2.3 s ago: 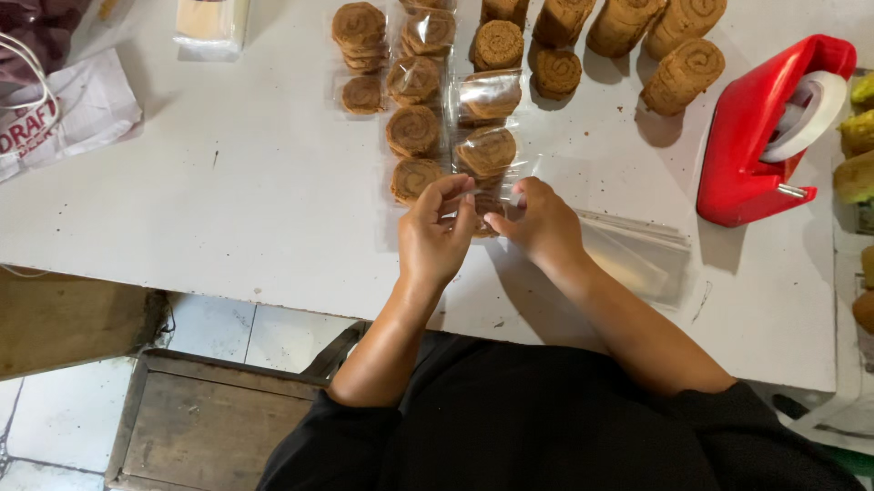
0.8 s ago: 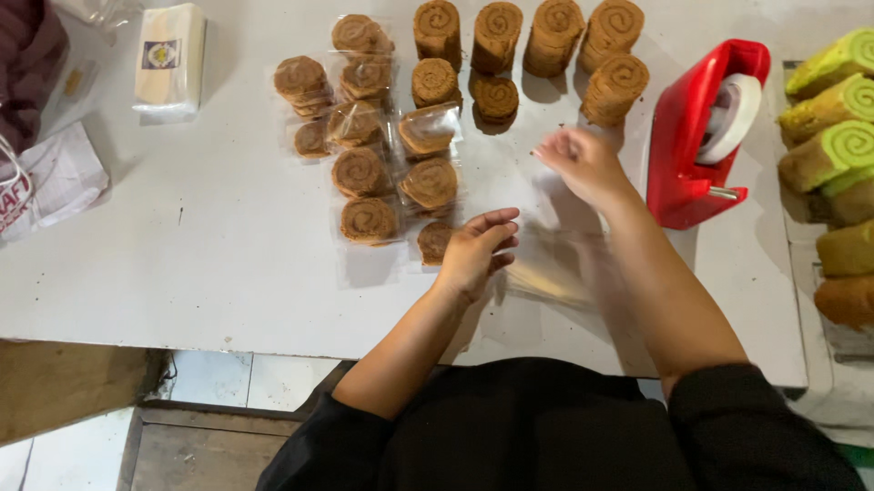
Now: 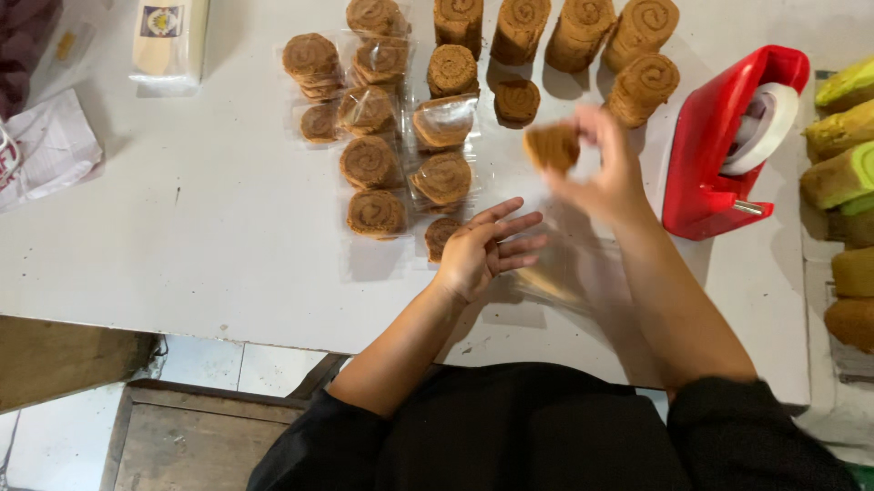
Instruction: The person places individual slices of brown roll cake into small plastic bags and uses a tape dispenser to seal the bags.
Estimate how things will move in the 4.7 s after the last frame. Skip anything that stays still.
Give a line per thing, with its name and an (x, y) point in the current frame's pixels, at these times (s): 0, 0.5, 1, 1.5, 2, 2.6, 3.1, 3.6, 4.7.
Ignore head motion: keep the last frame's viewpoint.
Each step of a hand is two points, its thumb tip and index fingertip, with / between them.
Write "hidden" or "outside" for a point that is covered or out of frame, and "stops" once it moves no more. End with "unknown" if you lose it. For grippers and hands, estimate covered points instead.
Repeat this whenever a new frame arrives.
brown roll cake slice: (552, 147) (565, 249) (563, 258) (563, 263) (560, 258) (561, 256) (547, 240) (553, 246) (562, 259)
small clear plastic bag: hidden (578, 244) (583, 257) (591, 265) (586, 264) (585, 264) (564, 252) (566, 249) (564, 261)
left hand: (503, 225)/(520, 203) (525, 237)/(550, 209) (527, 244)/(551, 219) (514, 230)/(552, 224) (551, 260)/(551, 223) (552, 265)/(551, 222) (540, 245)/(538, 207) (545, 253)/(541, 211) (555, 256)/(562, 228)
right hand: (540, 174)/(580, 113) (560, 278)/(590, 216) (592, 203)/(585, 191) (600, 269)/(588, 271) (560, 294)/(626, 220) (558, 289)/(629, 218) (579, 299)/(585, 297) (586, 270)/(596, 273) (584, 256)/(630, 221)

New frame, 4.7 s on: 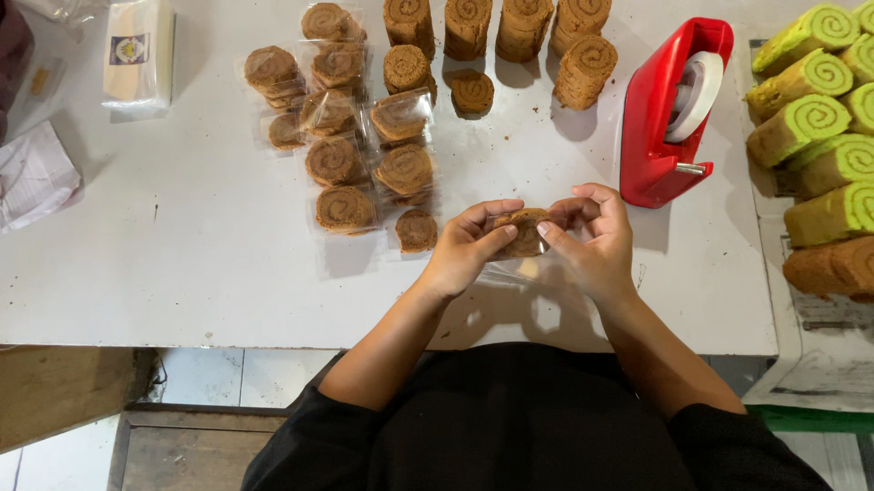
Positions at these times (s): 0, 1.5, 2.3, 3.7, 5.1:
brown roll cake slice: (520, 232) (530, 223) (527, 222) (518, 234) (502, 226)
small clear plastic bag: (523, 233) (532, 216) (529, 216) (518, 237) (504, 229)
left hand: (514, 230)/(519, 203) (528, 220)/(525, 203) (529, 218)/(526, 200) (521, 234)/(514, 215) (505, 226)/(498, 215)
right hand: (540, 226)/(578, 188) (705, 168)/(719, 166) (685, 188)/(688, 200) (546, 238)/(544, 210) (520, 250)/(529, 230)

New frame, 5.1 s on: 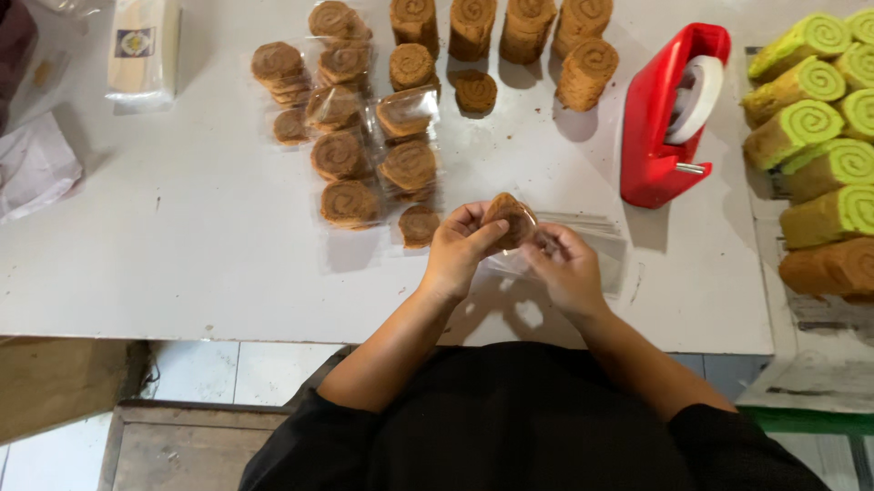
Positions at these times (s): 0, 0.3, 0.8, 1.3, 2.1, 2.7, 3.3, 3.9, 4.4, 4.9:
brown roll cake slice: (507, 222) (451, 222) (419, 222) stops
brown roll cake slice: (475, 93) (475, 93) (475, 93) (475, 93) (475, 93) (528, 87) (547, 182) (539, 197) (536, 201) (526, 195)
small clear plastic bag: (509, 225) (446, 224) (418, 223) stops
small clear plastic bag: hidden hidden hidden (519, 225) hidden hidden (570, 185) (563, 195) (560, 203) (548, 198)
left hand: (511, 222)/(504, 210) (433, 235)/(426, 228) (415, 242)/(393, 234) (489, 231)/(483, 225) (499, 175)/(506, 160) (484, 166)/(505, 150) (507, 178)/(533, 155) (526, 192)/(538, 173) (504, 182)/(535, 179) (522, 193)/(527, 169)
right hand: (524, 246)/(534, 227) (474, 213)/(486, 202) (432, 221)/(451, 214) (541, 227)/(547, 209) (483, 108)/(506, 71) (520, 115)/(564, 43) (543, 210)/(584, 131) (567, 157)/(577, 119) (572, 195)/(559, 200) (551, 229)/(542, 227)

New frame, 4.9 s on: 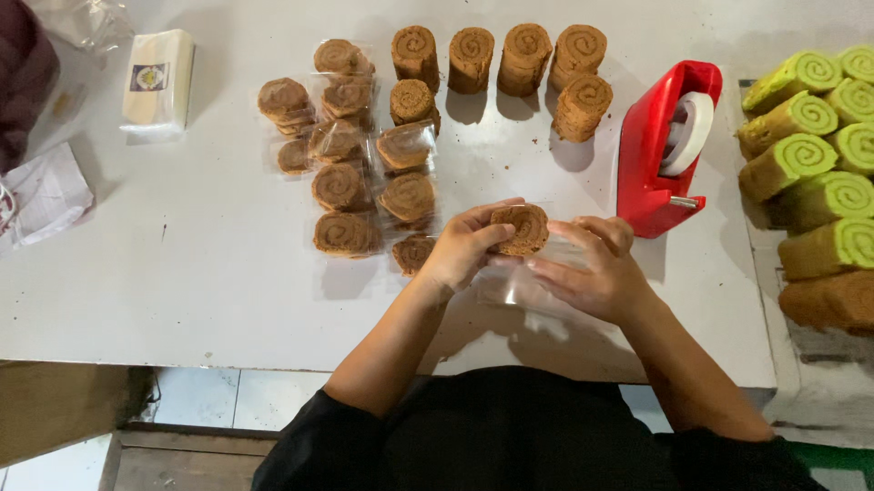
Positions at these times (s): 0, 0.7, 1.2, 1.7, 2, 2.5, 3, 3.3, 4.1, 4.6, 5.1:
small clear plastic bag: (538, 235) (537, 230) (529, 231) (526, 233) (523, 235) (515, 223) (515, 228) (516, 229) (515, 228) (517, 229) (523, 227)
left hand: (514, 229)/(519, 204) (515, 234)/(524, 198) (482, 215)/(523, 197) (521, 237)/(520, 207) (521, 238)/(517, 201) (515, 226)/(506, 204) (520, 229)/(513, 211) (520, 229)/(513, 211) (516, 228)/(509, 214) (524, 228)/(517, 217) (533, 232)/(525, 215)
right hand: (541, 267)/(531, 265) (534, 233)/(556, 232) (537, 235)/(571, 204) (546, 225)/(555, 203) (544, 226)/(548, 216) (528, 247)/(532, 238) (536, 238)/(538, 231) (542, 236)/(545, 225) (542, 234)/(541, 237) (534, 237)/(542, 227) (544, 235)/(546, 225)

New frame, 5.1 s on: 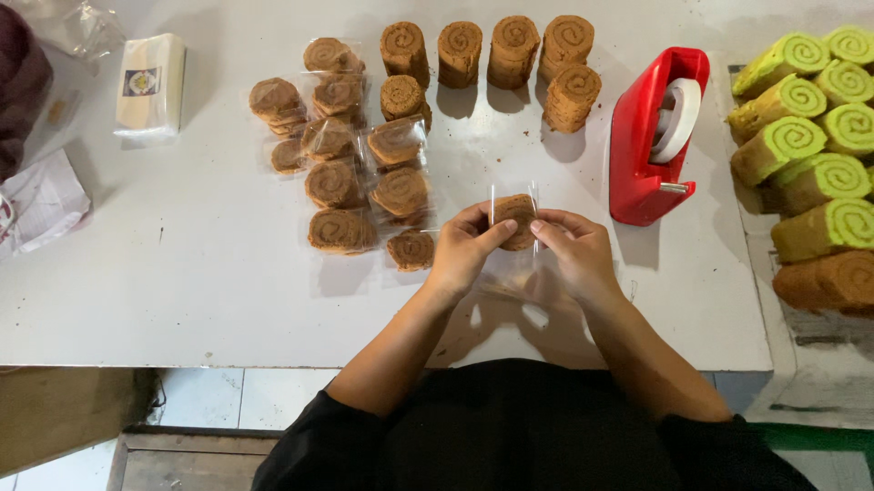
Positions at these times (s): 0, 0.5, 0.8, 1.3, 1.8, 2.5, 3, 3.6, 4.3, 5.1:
brown roll cake slice: (513, 221) (514, 219) (513, 219) (517, 219) (521, 222) (527, 232) (527, 234) (526, 233) (520, 229) (518, 224)
left hand: (523, 223)/(515, 206) (513, 217)/(510, 211) (514, 219)/(511, 212) (522, 222)/(517, 213) (523, 223)/(516, 216) (530, 234)/(524, 224) (531, 236)/(524, 225) (528, 236)/(521, 225) (523, 232)/(516, 223) (517, 224)/(511, 217)
right hand: (535, 226)/(537, 215) (530, 226)/(532, 215) (526, 231)/(528, 219) (529, 231)/(534, 216) (546, 220)/(542, 211) (554, 196)/(552, 191) (547, 209)/(548, 206) (550, 193)/(548, 206) (561, 190)/(549, 183) (538, 237)/(544, 204)

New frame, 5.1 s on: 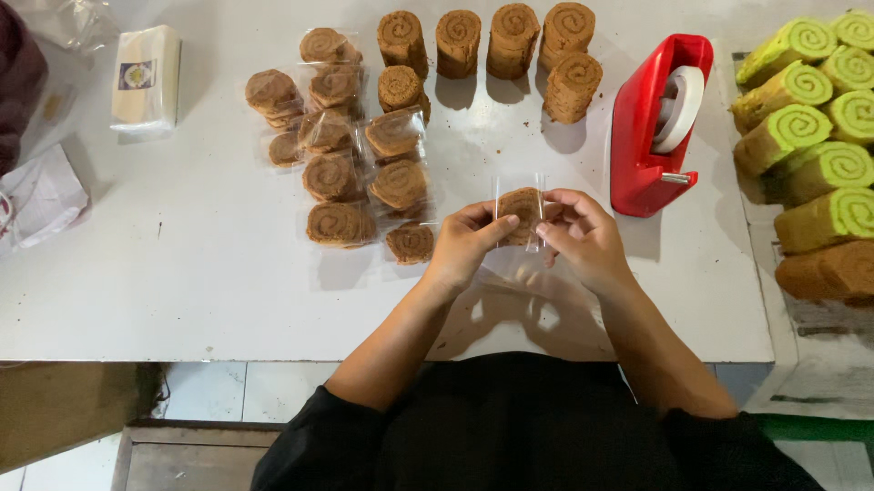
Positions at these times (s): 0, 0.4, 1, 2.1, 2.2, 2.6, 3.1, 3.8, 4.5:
brown roll cake slice: (519, 215) (521, 215) (520, 217) (553, 221) (562, 223) (574, 224) (566, 221) (539, 228) (534, 233)
small clear plastic bag: (519, 211) (521, 211) (520, 211) (554, 216) (562, 217) (575, 219) (568, 216) (540, 224) (535, 229)
left hand: (518, 216)/(512, 209) (522, 217)/(515, 208) (522, 218)/(516, 211) (551, 219)/(544, 214) (569, 224)/(559, 218) (583, 224)/(573, 219) (576, 220)/(569, 214) (543, 232)/(535, 219) (541, 234)/(537, 225)
right hand: (539, 229)/(546, 196) (544, 222)/(553, 199) (548, 221)/(553, 202) (700, 181)/(710, 174) (694, 174)/(697, 176) (693, 174)/(696, 184) (671, 210)/(678, 214) (572, 235)/(579, 191) (588, 222)/(560, 218)

